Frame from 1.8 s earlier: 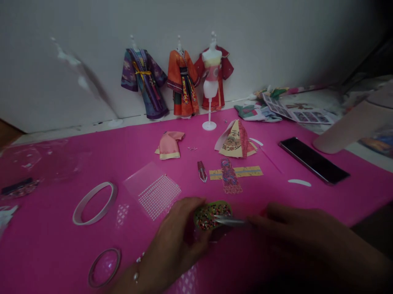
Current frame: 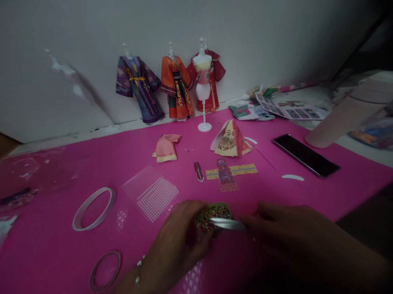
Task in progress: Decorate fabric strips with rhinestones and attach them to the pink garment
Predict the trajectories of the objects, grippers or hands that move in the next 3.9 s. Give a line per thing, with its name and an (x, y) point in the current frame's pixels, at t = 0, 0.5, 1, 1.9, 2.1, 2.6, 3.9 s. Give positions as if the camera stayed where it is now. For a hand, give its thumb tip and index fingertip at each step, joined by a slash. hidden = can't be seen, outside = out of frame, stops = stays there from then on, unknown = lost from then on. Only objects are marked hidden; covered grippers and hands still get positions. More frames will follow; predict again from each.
red-handled scissors: (248, 227) (248, 227) (246, 228) (248, 221) (251, 222) (259, 225) (260, 227)
green oval tray of rhinestones: (213, 217) (213, 217) (213, 217) (211, 215) (208, 210) (197, 202) (199, 201)
left hand: (207, 228)/(209, 209) (207, 229)/(208, 207) (208, 228)/(208, 207) (205, 224)/(205, 205) (202, 220)/(200, 200) (193, 211)/(196, 197) (210, 239)/(228, 234)
right hand: (264, 235)/(241, 226) (264, 236)/(243, 230) (265, 234)/(245, 233) (266, 231)/(249, 228) unknown

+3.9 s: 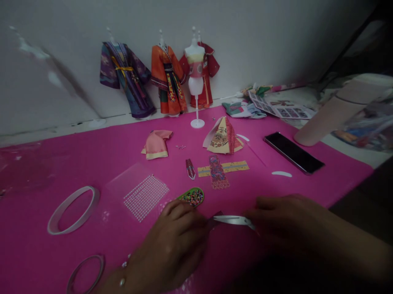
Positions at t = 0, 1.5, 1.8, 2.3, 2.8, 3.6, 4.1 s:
red-handled scissors: (250, 224) (248, 224) (248, 224) (247, 223) (248, 220) (229, 212) (239, 219)
left hand: (199, 238)/(218, 232) (203, 240)/(219, 237) (203, 240)/(219, 237) (203, 240)/(216, 240) (203, 241)/(217, 240) (190, 212)/(194, 212) (186, 210)/(192, 215)
right hand: (265, 226)/(250, 231) (259, 228)/(249, 233) (259, 227)/(249, 231) (259, 228)/(249, 233) (263, 227)/(246, 228) (245, 221)/(227, 218) (256, 224)/(235, 220)

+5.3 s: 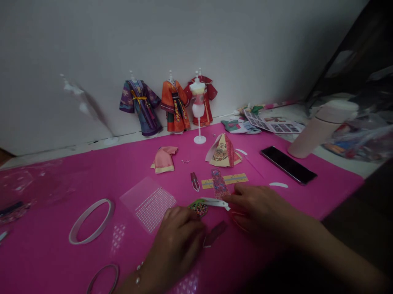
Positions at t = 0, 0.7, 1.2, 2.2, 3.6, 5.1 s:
red-handled scissors: (228, 207) (247, 233) (248, 232) (245, 225) (249, 207) (251, 224)
maroon pointed fabric strip: (215, 234) (217, 230) (217, 231) (217, 234) (220, 226) (220, 226)
left hand: (199, 231)/(208, 234) (206, 250)/(227, 240) (207, 245)/(223, 244) (195, 225)/(199, 214) (191, 224)/(195, 206) (192, 221)/(189, 199)
right hand: (237, 210)/(223, 203) (246, 250)/(235, 240) (246, 246)/(238, 239) (248, 243)/(239, 239) (253, 222)/(237, 220) (265, 239)/(246, 229)

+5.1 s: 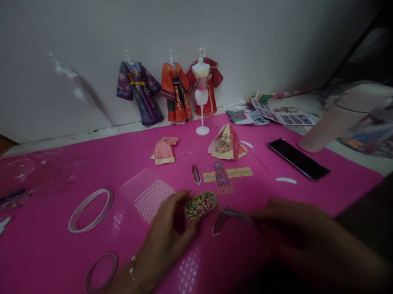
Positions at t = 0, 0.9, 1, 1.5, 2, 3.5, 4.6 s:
red-handled scissors: (254, 221) (255, 222) (257, 220) (260, 217) (259, 218) (254, 215) (241, 222)
green oval tray of rhinestones: (200, 206) (200, 206) (203, 209) (204, 209) (200, 207) (202, 213) (198, 224)
left hand: (192, 215)/(188, 192) (192, 217)/(191, 194) (192, 217)/(192, 195) (193, 219)/(194, 198) (193, 215)/(191, 193) (196, 227)/(206, 199) (199, 249)/(202, 198)
right hand: (269, 238)/(249, 226) (268, 239)/(250, 225) (268, 237)/(249, 220) (269, 233)/(254, 219) (269, 233)/(252, 218) (268, 230)/(245, 215) (260, 230)/(236, 222)

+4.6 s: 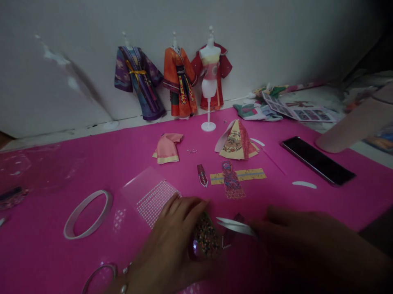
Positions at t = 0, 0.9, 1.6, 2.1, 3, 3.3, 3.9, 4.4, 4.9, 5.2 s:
red-handled scissors: (255, 233) hidden (234, 240) (232, 234) (229, 236) (241, 236) (288, 248) (285, 249) (280, 253) (276, 255)
green oval tray of rhinestones: (207, 234) (206, 235) (209, 235) (209, 235) (207, 234) (204, 231) (203, 216) stops
left hand: (208, 260)/(212, 205) (196, 242)/(208, 208) (204, 243)/(208, 206) (203, 244)/(206, 207) (204, 244)/(207, 207) (202, 237)/(205, 203) (206, 243)/(220, 221) (228, 276)/(244, 265) (234, 271)/(244, 270) (236, 271)/(244, 269)

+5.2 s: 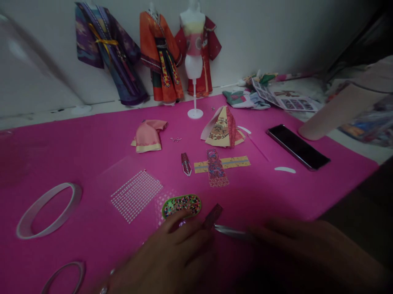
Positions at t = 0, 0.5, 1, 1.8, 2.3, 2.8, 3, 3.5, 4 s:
red-handled scissors: (255, 238) (254, 237) (253, 236) (253, 236) (255, 233) (241, 226) (240, 225) (240, 226) (239, 233)
left hand: (214, 258)/(223, 255) (216, 263)/(222, 256) (215, 264)/(223, 258) (215, 265)/(222, 263) (213, 262)/(223, 265) (189, 239)/(205, 229) (170, 225)/(182, 193) (177, 221)/(183, 195) (185, 220)/(184, 197)
right hand: (275, 248)/(251, 237) (271, 247)/(249, 238) (272, 248)/(248, 239) (271, 247)/(249, 240) (273, 247)/(250, 234) (261, 244)/(234, 226) (261, 242)/(235, 224) (260, 238)/(236, 224) (261, 244)/(234, 230)

